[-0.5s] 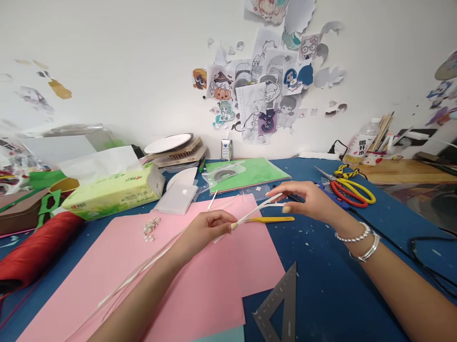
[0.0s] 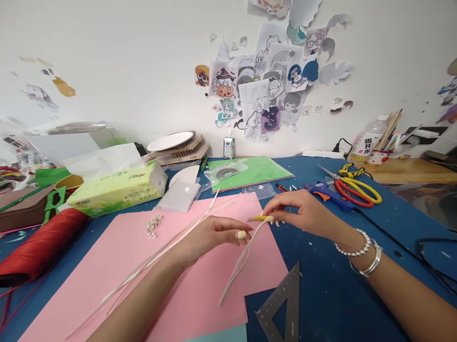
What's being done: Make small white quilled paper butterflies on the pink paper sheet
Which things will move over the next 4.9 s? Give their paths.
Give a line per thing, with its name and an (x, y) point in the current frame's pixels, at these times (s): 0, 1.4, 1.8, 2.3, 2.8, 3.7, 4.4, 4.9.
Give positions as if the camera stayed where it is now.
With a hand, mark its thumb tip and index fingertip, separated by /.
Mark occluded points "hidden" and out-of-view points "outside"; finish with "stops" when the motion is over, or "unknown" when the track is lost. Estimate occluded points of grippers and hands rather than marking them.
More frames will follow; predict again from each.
pair of short white paper strips: (245, 253) (247, 236) (249, 235) (249, 233) (249, 238) (243, 232) (226, 218) (210, 213)
left hand: (247, 236)/(253, 231) (243, 218)/(250, 221) (240, 217)/(246, 224) (238, 215)/(241, 218) (240, 213)/(248, 229) (221, 200)/(233, 218) (243, 215)/(245, 232) (237, 212)/(229, 252)
right hand: (270, 215)/(264, 217) (245, 236)/(244, 250) (242, 234)/(252, 260) (244, 235)/(261, 262) (242, 245)/(257, 264) (249, 241)/(258, 268) (248, 238)/(255, 261) (261, 215)/(268, 219)

